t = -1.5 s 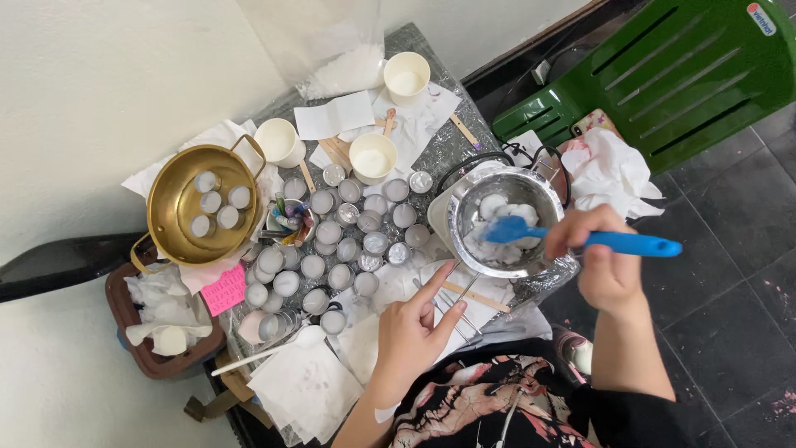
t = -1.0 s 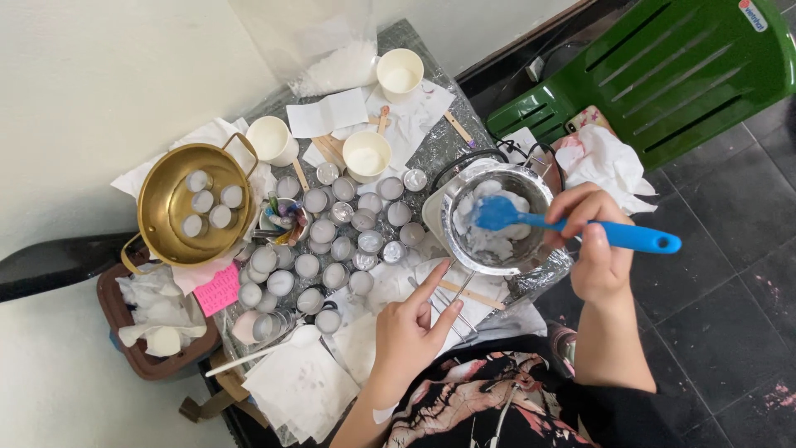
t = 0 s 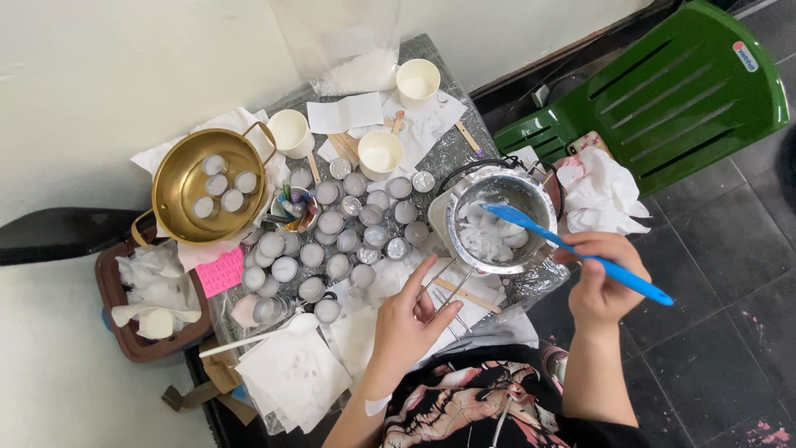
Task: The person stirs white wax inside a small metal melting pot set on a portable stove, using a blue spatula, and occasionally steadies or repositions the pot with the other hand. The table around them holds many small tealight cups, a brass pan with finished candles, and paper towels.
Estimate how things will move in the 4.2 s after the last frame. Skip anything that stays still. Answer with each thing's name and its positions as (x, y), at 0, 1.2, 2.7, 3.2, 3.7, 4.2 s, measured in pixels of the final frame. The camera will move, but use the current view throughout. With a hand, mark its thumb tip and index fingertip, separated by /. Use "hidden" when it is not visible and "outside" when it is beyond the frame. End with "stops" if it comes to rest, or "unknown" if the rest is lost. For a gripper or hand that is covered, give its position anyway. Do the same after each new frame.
blue spatula: (576, 250) (583, 306) (537, 248) (543, 237) (557, 261) (563, 274)
small steel melting pot with wire handle: (500, 221) (493, 307) (486, 283) (485, 282) (486, 263) (486, 265)
left hand: (458, 307)/(434, 256) (432, 321)/(410, 289) (477, 327)/(442, 309) (478, 325)/(443, 310) (480, 310)/(444, 299) (480, 307)/(443, 298)
right hand: (580, 255)/(575, 246) (609, 316)/(601, 299) (535, 233)/(529, 239) (550, 215)/(542, 223) (565, 254)/(557, 253) (578, 257)/(568, 261)

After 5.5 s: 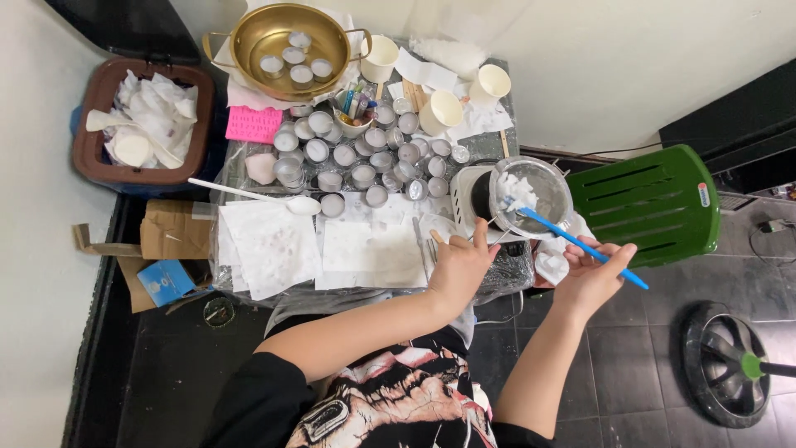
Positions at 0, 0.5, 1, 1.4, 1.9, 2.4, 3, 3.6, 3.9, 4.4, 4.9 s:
blue spatula: (583, 246) (593, 224) (561, 242) (599, 223) (596, 236) (616, 249) (612, 248) (597, 245) (562, 227) (584, 230) (562, 236)
small steel melting pot with wire handle: (529, 198) (515, 199) (513, 197) (516, 199) (517, 203) (519, 203) (518, 204) (517, 202) (520, 204) (518, 205) (510, 202)
left hand: (494, 248)/(477, 218) (476, 250)/(464, 217) (476, 251)/(461, 219) (474, 253)/(464, 220) (478, 258)/(465, 224) (479, 259)/(464, 223) (480, 259)/(464, 225) (478, 258)/(464, 225) (488, 268)/(469, 231) (482, 268)/(493, 275) (473, 262)/(484, 275)
right hand: (635, 247)/(600, 250) (612, 225)/(615, 222) (584, 232)/(581, 239) (629, 217)/(623, 225) (624, 230)/(625, 232) (654, 249)/(656, 248) (652, 251)/(650, 246) (628, 244)/(629, 238) (575, 231)/(582, 224) (595, 229)/(603, 228) (579, 238)/(588, 234)

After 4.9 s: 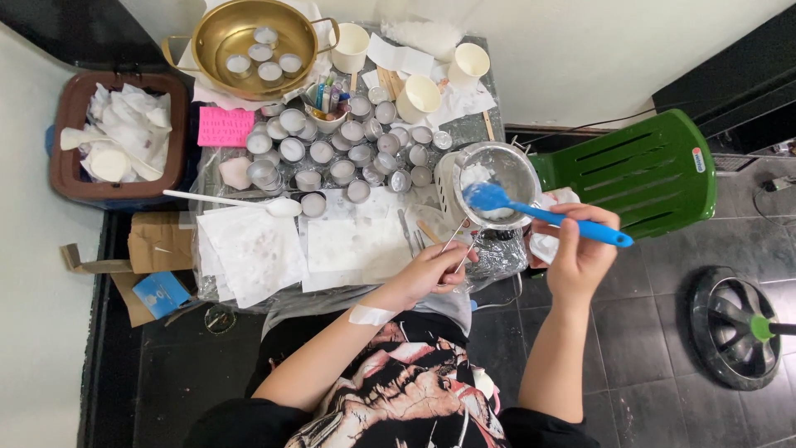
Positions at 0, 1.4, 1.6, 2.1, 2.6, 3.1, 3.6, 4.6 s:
blue spatula: (549, 217) (562, 209) (564, 198) (590, 216) (609, 232) (610, 234) (611, 234) (553, 221)
left hand: (462, 250)/(474, 262) (449, 232)/(470, 267) stops
right hand: (567, 218)/(575, 213) (589, 202)/(593, 209) (585, 191)/(594, 196) (611, 207)/(618, 209) (644, 230)/(645, 232) (645, 232)/(648, 234) (645, 231)/(647, 235) (571, 211)/(579, 215)

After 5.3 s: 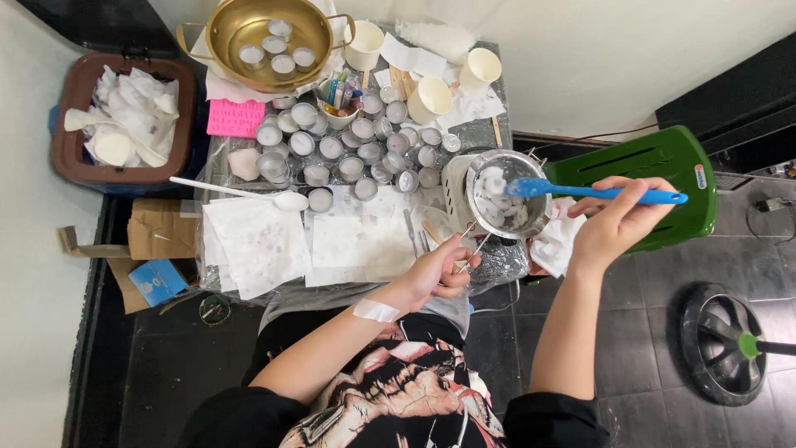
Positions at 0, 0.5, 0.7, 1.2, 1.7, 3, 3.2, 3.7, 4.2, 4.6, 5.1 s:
blue spatula: (596, 193) (549, 204) (568, 218) (616, 238) (546, 214) (570, 232) (565, 231) (606, 234) (574, 221) (567, 234) (586, 231)
right hand: (641, 182)/(639, 182) (576, 206)/(576, 201) (596, 221)/(594, 217) (672, 255)/(657, 241) (579, 215)/(570, 209) (594, 217)/(606, 222) (596, 220)/(599, 231) (657, 231)/(657, 239) (583, 212)/(592, 213) (600, 221)/(599, 227) (632, 224)/(625, 236)

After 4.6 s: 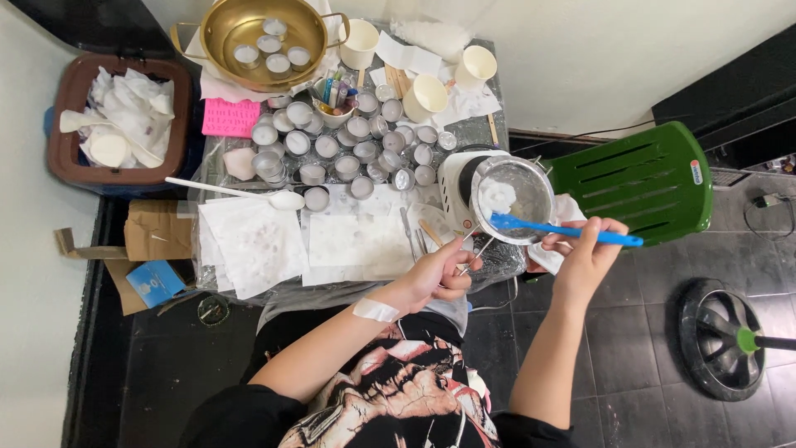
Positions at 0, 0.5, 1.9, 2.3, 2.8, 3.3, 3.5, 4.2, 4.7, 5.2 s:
blue spatula: (565, 231) (584, 228) (592, 229) (578, 199) (572, 229) (600, 218) (570, 203) (581, 214) (566, 220) (547, 182)
small steel melting pot with wire handle: (512, 199) (512, 198) (514, 199) (516, 202) (520, 208) (511, 194) (508, 188) (508, 179) stops
left hand: (459, 235)/(473, 272) (458, 236)/(473, 271) (460, 236)/(474, 270) (460, 237)/(473, 271) (462, 238)/(476, 274) (456, 231)/(473, 263) (452, 226)/(469, 259) (454, 218)/(470, 246) (447, 234)/(442, 196) (433, 182)/(435, 153)
right hand: (597, 218)/(596, 224) (630, 221)/(622, 233) (643, 217)/(633, 226) (595, 201)/(598, 187) (612, 220)/(602, 221) (642, 224)/(641, 217) (590, 206)/(589, 204) (634, 222)/(625, 219) (610, 239)/(580, 226) (597, 193)/(567, 189)

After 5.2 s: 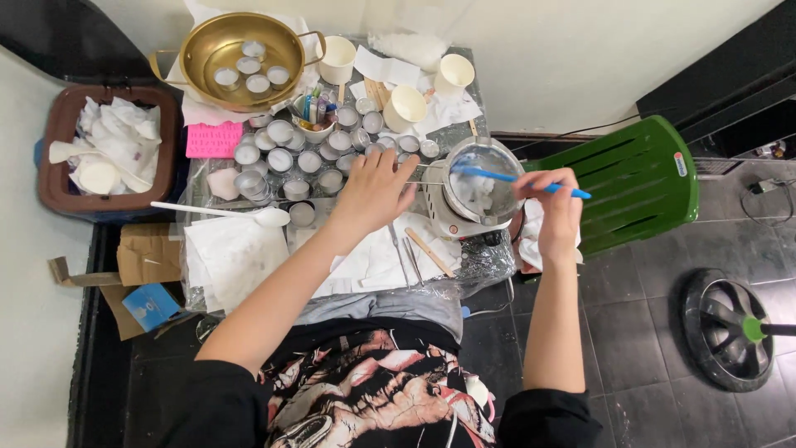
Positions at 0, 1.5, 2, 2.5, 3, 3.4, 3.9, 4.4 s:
blue spatula: (520, 180) (540, 167) (508, 156) (541, 155) (513, 157) (528, 178) (527, 163) (524, 161)
left hand: (413, 188)/(413, 159) (415, 176)/(402, 179) (415, 175)/(398, 181) (438, 209)/(399, 208) (452, 228)/(450, 247) (457, 235)/(456, 254) (464, 228)/(471, 252) (458, 222)/(460, 250)
right hand: (568, 188)/(541, 186) (579, 152)/(567, 155) (545, 144)/(521, 153) (580, 139)/(561, 147) (524, 153)/(525, 152) (533, 164)/(533, 168) (537, 156)/(536, 156) (529, 138)/(529, 147)

